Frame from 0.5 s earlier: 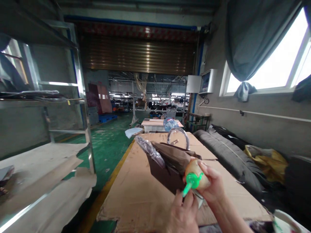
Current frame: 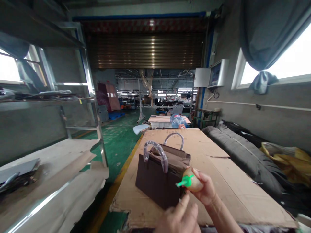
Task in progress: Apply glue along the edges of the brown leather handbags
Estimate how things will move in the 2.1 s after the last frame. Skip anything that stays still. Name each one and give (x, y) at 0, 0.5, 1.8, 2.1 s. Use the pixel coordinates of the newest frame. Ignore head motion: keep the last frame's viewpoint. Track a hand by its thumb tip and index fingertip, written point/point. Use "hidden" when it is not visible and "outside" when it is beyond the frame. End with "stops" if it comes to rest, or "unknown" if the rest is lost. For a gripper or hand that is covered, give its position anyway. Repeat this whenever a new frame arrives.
brown leather handbag: (173, 172) (167, 195) hidden hidden
glue bottle with green nozzle: (192, 181) hidden hidden (184, 190)

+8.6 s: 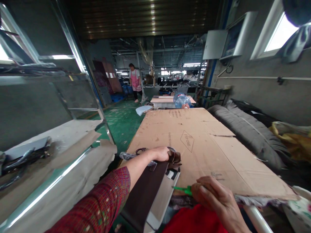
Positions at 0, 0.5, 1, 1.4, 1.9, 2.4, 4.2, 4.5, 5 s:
brown leather handbag: (150, 188) (164, 163) (154, 186) (153, 190) (154, 190) (155, 189) (152, 167) (158, 176) (158, 176)
glue bottle with green nozzle: (202, 194) (200, 194) (199, 195) (197, 210) (200, 211) (196, 222) hidden (230, 209) (212, 199)
left hand: (169, 161)/(170, 162) (171, 164)/(169, 164) (172, 161)/(171, 162) (169, 161)/(171, 162) (169, 160)/(171, 161) (169, 160)/(172, 161) (149, 140)/(155, 144) (158, 153)/(165, 155) (157, 156)/(162, 158)

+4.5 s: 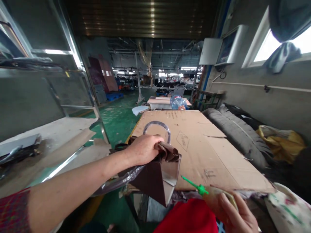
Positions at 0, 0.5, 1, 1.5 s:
glue bottle with green nozzle: (217, 199) (202, 191) (200, 190) (201, 187)
right hand: (221, 197)/(216, 191) (203, 190)/(201, 187) (199, 184)/(197, 187) (200, 181)/(198, 184)

